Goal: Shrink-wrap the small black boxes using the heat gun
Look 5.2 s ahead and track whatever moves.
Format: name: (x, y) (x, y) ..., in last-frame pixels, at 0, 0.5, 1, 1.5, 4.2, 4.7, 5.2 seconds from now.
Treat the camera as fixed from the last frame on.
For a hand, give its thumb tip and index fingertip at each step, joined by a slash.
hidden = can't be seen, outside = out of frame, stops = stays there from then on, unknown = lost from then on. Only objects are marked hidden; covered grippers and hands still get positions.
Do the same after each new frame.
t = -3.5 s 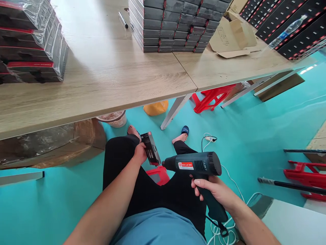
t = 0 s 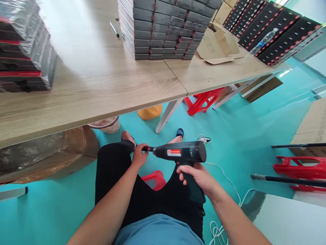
black heat gun: (183, 152) (190, 151) (194, 150) (179, 156) (193, 162) (183, 161) (175, 166)
left hand: (146, 153)/(149, 147) (146, 153)/(149, 146) (145, 152)/(147, 147) (139, 149)/(142, 144) (142, 142)/(148, 143) (136, 145)/(141, 145) unknown
right hand: (180, 165)/(178, 165) (184, 165)/(181, 164) (184, 161)/(182, 161) (177, 173)/(176, 174) (188, 180)/(185, 178) (177, 177)/(175, 179) (174, 182)/(173, 182)

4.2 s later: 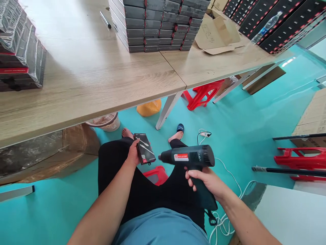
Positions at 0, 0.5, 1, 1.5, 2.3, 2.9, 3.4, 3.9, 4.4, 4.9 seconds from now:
black heat gun: (191, 157) (181, 156) (173, 162) (185, 148) (186, 167) (185, 155) (184, 157) (189, 156) (179, 149) (188, 147)
left hand: (140, 140)/(146, 139) (134, 143)/(139, 142) unknown
right hand: (187, 174)/(183, 172) (175, 172)/(174, 174) (172, 177)/(171, 177) (181, 164)/(179, 164) (189, 183)/(187, 184) (184, 172)/(183, 172) (176, 172)/(175, 176) (181, 171)/(179, 174) (177, 164)/(176, 163) (185, 160)/(183, 159)

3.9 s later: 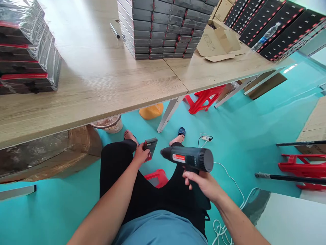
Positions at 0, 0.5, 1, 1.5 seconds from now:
black heat gun: (190, 158) (180, 150) (190, 149) (191, 144)
small black box in clear film: (150, 148) (149, 149) (152, 149) (150, 156)
right hand: (182, 172)/(181, 175) (179, 165)/(177, 165) (186, 162)/(184, 160) (185, 156)/(182, 155)

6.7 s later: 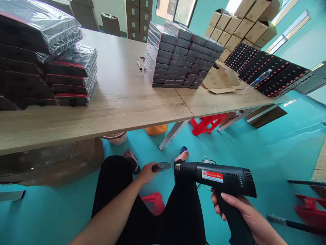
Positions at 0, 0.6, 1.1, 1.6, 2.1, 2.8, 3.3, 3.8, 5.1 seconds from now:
black heat gun: (222, 178) (206, 172) (208, 167) (209, 172) (201, 183) (192, 188) (186, 178) (187, 159) (189, 175)
small black box in clear film: (161, 167) (161, 172) (161, 169) (156, 170) (150, 166) (152, 168) (153, 167) (154, 174) (155, 172)
left hand: (160, 171)/(160, 167) (160, 175)/(161, 172) (160, 175)/(161, 169) (157, 166)/(156, 164) (150, 160)/(153, 160) (156, 161)/(153, 163) (155, 157)/(154, 162) (155, 159)/(159, 165) (153, 159)/(159, 165)
right hand: (219, 190)/(211, 190) (205, 184)/(200, 186) (204, 179)/(201, 181) (209, 184)/(204, 185) (201, 196)/(196, 198) (192, 202)/(188, 202) (182, 193)/(180, 194) (181, 169)/(181, 172) (188, 185)/(183, 185)

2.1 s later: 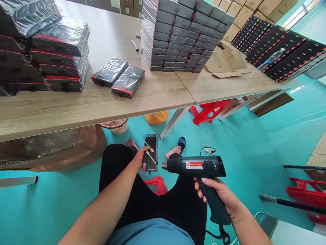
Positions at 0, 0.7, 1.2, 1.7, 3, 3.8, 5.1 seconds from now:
black heat gun: (200, 167) (192, 172) (185, 163) (186, 145) (189, 160) (203, 156) (186, 155)
small black box in clear film: (151, 153) (153, 155) (153, 155) (154, 161) (156, 158) (158, 155) (155, 157)
left hand: (150, 148)/(153, 148) (157, 148)/(153, 151) (156, 145)/(154, 150) (156, 147)/(160, 153) (154, 146)/(159, 152) (154, 145)/(163, 150) (154, 146)/(158, 151)
right hand: (200, 178)/(195, 180) (191, 184)/(187, 184) (181, 176)/(180, 177) (181, 155)/(180, 158) (188, 169)/(183, 169) (201, 164)/(194, 163) (180, 169)/(180, 175)

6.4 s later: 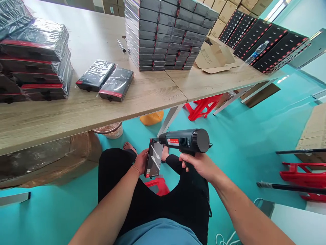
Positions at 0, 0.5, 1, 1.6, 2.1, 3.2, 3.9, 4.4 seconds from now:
black heat gun: (186, 142) (177, 160) (186, 147) (188, 158) (182, 172) (186, 156) (190, 154) (193, 159)
small black box in clear film: (154, 158) (151, 157) (151, 157) (152, 154) (147, 152) (144, 151) (146, 150) (143, 149)
left hand: (150, 148)/(157, 152) (148, 147)/(155, 149) (147, 147)/(156, 150) (146, 147)/(156, 149) (141, 143)/(151, 145) (137, 145)/(143, 145) (137, 145)/(142, 144) (139, 148)/(142, 143)
right hand: (178, 156)/(179, 160) (176, 174)/(177, 179) (184, 163)/(185, 168) (185, 174)/(187, 180) (183, 185)/(181, 190) (177, 170)/(175, 173) (181, 165)/(178, 165) (191, 170)/(185, 169)

